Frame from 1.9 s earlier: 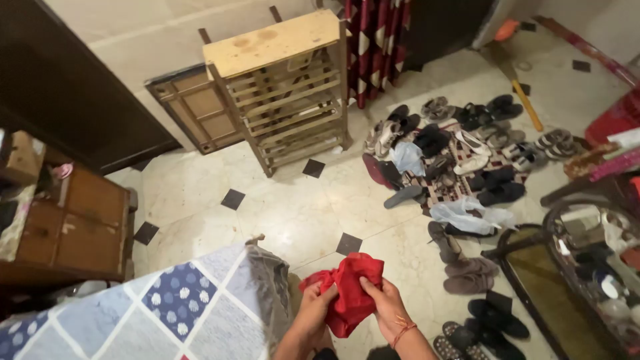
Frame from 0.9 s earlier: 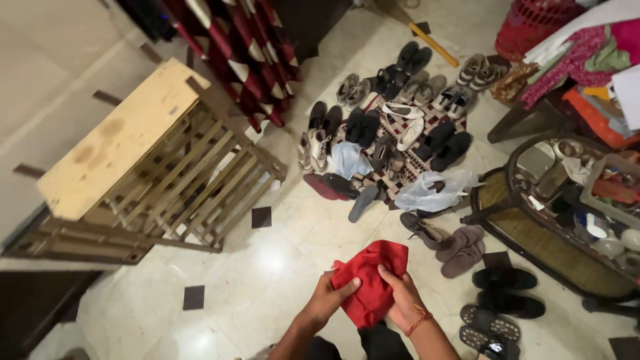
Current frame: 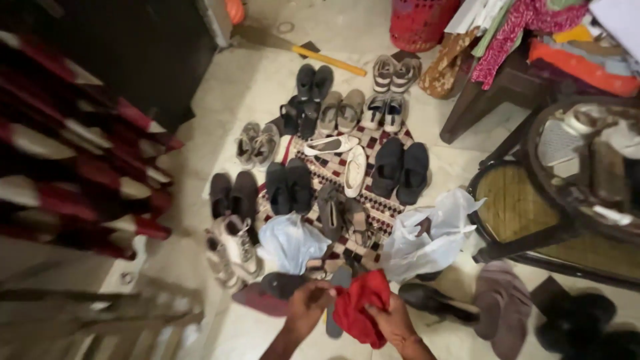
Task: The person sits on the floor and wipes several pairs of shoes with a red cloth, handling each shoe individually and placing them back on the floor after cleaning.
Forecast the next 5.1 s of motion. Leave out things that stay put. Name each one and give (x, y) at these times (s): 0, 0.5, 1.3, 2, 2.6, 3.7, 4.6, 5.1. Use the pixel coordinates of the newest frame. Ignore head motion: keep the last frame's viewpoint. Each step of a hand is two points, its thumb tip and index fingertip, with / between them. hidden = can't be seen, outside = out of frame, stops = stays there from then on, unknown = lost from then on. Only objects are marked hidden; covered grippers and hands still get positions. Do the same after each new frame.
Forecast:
red cloth: (361, 306) (357, 249) (375, 240) (389, 219) (418, 219) (411, 212) (392, 230) (411, 212)
dark grey lace-up boot: (331, 210) (331, 210) (338, 220) (328, 205) (380, 204) (386, 215) (370, 211) (382, 203)
left hand: (331, 296)/(329, 293) (339, 243)/(340, 238) (341, 242)/(337, 239) (319, 209)/(315, 201) (361, 225)/(361, 222) (379, 229)/(379, 223) (373, 224)/(379, 229) (376, 222)/(380, 228)
right hand: (366, 305)/(367, 293) (359, 251)/(360, 244) (377, 242)/(382, 232) (396, 220)/(397, 214) (404, 222)/(413, 218) (400, 219)/(404, 221) (377, 235)/(385, 236) (402, 217)/(407, 221)

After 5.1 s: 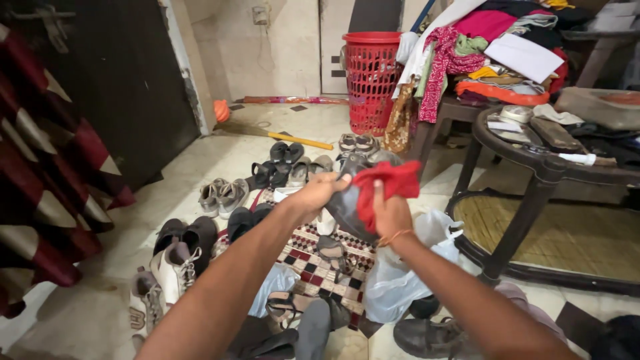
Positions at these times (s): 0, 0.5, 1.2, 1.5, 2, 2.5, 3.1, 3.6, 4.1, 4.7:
red cloth: (385, 188) (420, 189) (445, 171) (424, 167) (398, 184) (391, 196) (374, 155) (395, 189) (397, 186) (342, 164)
dark grey lace-up boot: (354, 198) (366, 224) (381, 208) (373, 214) (378, 141) (391, 153) (341, 188) (348, 185) (345, 179) hidden
left hand: (348, 176)/(354, 186) (378, 206)/(372, 202) (384, 180)/(358, 189) (376, 180)/(364, 196) (344, 153)/(344, 154) (347, 148)/(354, 155) (364, 199)/(361, 187) (354, 175)/(351, 186) (366, 184)/(372, 191) (352, 198)/(349, 199)
right hand: (376, 190)/(383, 207) (421, 174)/(417, 180) (439, 162)/(460, 165) (418, 161)/(435, 160) (412, 163)/(406, 161) (419, 167)/(406, 165) (355, 164)/(354, 150) (362, 225)/(377, 190) (380, 214)/(382, 192) (326, 175)/(326, 171)

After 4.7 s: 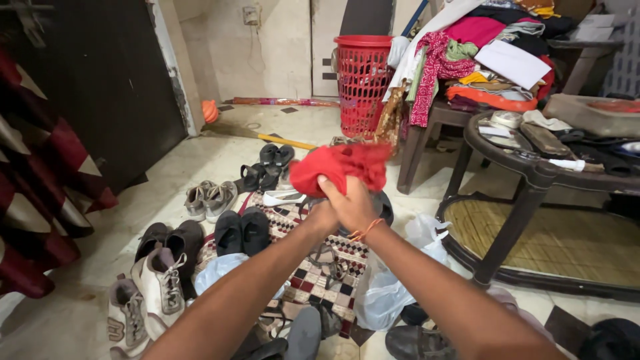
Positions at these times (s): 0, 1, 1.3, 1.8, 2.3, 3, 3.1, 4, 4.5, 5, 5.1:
red cloth: (340, 168) (364, 154) (388, 183) (388, 183) (384, 187) (382, 197) (383, 214) (391, 175) (388, 182) (421, 204) (417, 202)
dark grey lace-up boot: hidden (328, 177) (320, 174) (318, 168) (335, 167) (348, 182) (343, 182) (323, 175) (345, 182) (365, 195) (367, 194)
left hand: (348, 202)/(345, 202) (353, 201)/(344, 203) (339, 163)/(350, 174) (318, 150)/(331, 152) (344, 182)/(332, 195) (359, 203)/(356, 189) (356, 192)/(347, 184) (347, 169)/(352, 176) (338, 165)/(354, 167) (351, 179)/(361, 184) (347, 178)/(357, 182)
right hand: (323, 179)/(323, 175) (354, 175)/(355, 168) (357, 176)/(353, 188) (352, 192)/(356, 186) (387, 166)/(382, 166) (380, 158)/(375, 172) (376, 171)/(377, 175) (372, 207)/(364, 181) (397, 208)/(396, 159) (435, 157)/(434, 177) (451, 156)/(446, 175)

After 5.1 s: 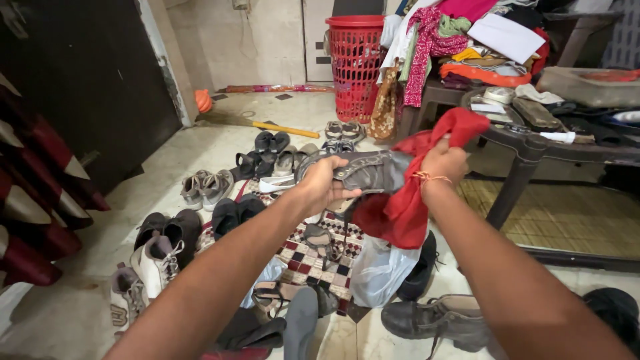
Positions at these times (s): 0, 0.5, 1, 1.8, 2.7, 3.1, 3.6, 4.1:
red cloth: (412, 182) (370, 180) (385, 221) (461, 262) (432, 206) (464, 205) (426, 198) (424, 201)
dark grey lace-up boot: (360, 175) (319, 168) (314, 156) (339, 261) (424, 334) outside stops
dark grey lace-up boot: (437, 322) (437, 322) (437, 322) (437, 322) (437, 322) (488, 311) (468, 317) (443, 317)
left hand: (340, 161)/(351, 164) (315, 156)/(326, 162) (297, 147)/(308, 155) (350, 231)/(345, 228) outside (453, 331)/(461, 306) (472, 351)/(478, 318) (419, 288)/(421, 284)
right hand: (445, 134)/(441, 153) (388, 203)/(371, 181) (410, 219)/(421, 224) (456, 213)/(459, 200) (471, 170)/(470, 165) (513, 170)/(513, 168) (442, 167)/(435, 164) (441, 167)/(436, 162)

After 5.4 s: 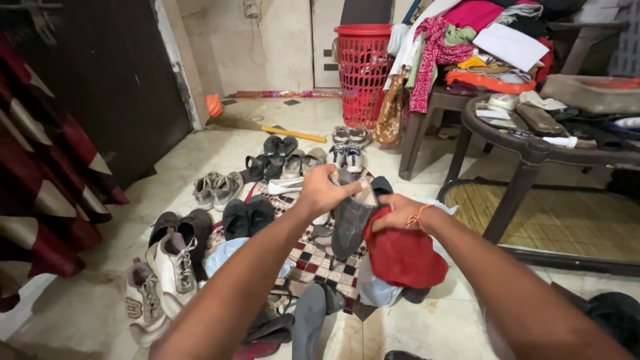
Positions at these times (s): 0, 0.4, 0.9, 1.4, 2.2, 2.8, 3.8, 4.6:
red cloth: (402, 252) (403, 249) (380, 227) (388, 228) (393, 223) (376, 172) (374, 191) (389, 196)
dark grey lace-up boot: (352, 214) (361, 191) (369, 170) (379, 166) (362, 179) (356, 175) (352, 165) (356, 189)
left hand: (361, 188)/(339, 183) (340, 168)/(337, 167) (339, 150)/(335, 146) (368, 146)/(350, 154) (348, 165)/(352, 170) (341, 165)/(349, 165) (331, 166)/(339, 169) (341, 176)/(349, 179)
right hand: (374, 231)/(368, 210) (380, 202)/(385, 211) (378, 181)/(360, 189) (383, 177)/(379, 176) (405, 180)/(408, 172) (354, 191)/(369, 160) (340, 212)/(343, 181) (359, 193)/(358, 183)

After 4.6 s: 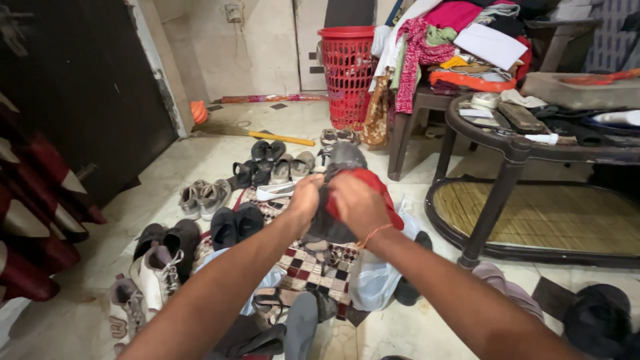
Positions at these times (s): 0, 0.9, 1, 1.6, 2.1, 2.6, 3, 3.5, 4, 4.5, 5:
red cloth: (366, 195) (318, 198) (328, 204) (340, 194) (328, 198) (338, 227) (338, 216) (327, 219) (317, 218) (328, 202) (329, 218)
dark grey lace-up boot: (337, 190) (317, 171) (318, 178) (321, 164) (317, 163) (314, 166) (314, 159) (314, 155) (325, 158) (318, 156) (322, 164)
left hand: (322, 177)/(329, 180) (300, 154)/(307, 160) (303, 156)/(310, 162) (302, 154)/(310, 159) (294, 156)/(305, 159) (291, 157)/(300, 159) (289, 148)/(299, 149) (295, 148)/(303, 149) (308, 152)/(317, 157) (301, 148)/(308, 155) (304, 150)/(311, 153)
right hand: (337, 194)/(336, 184) (314, 184)/(310, 170) (326, 172)/(324, 162) (319, 176)/(317, 163) (314, 199)/(309, 190) (329, 203)/(324, 195) (341, 184)/(338, 176) (329, 182)/(329, 175) (317, 188)/(316, 178) (315, 210)/(317, 187) (323, 192)/(339, 165)

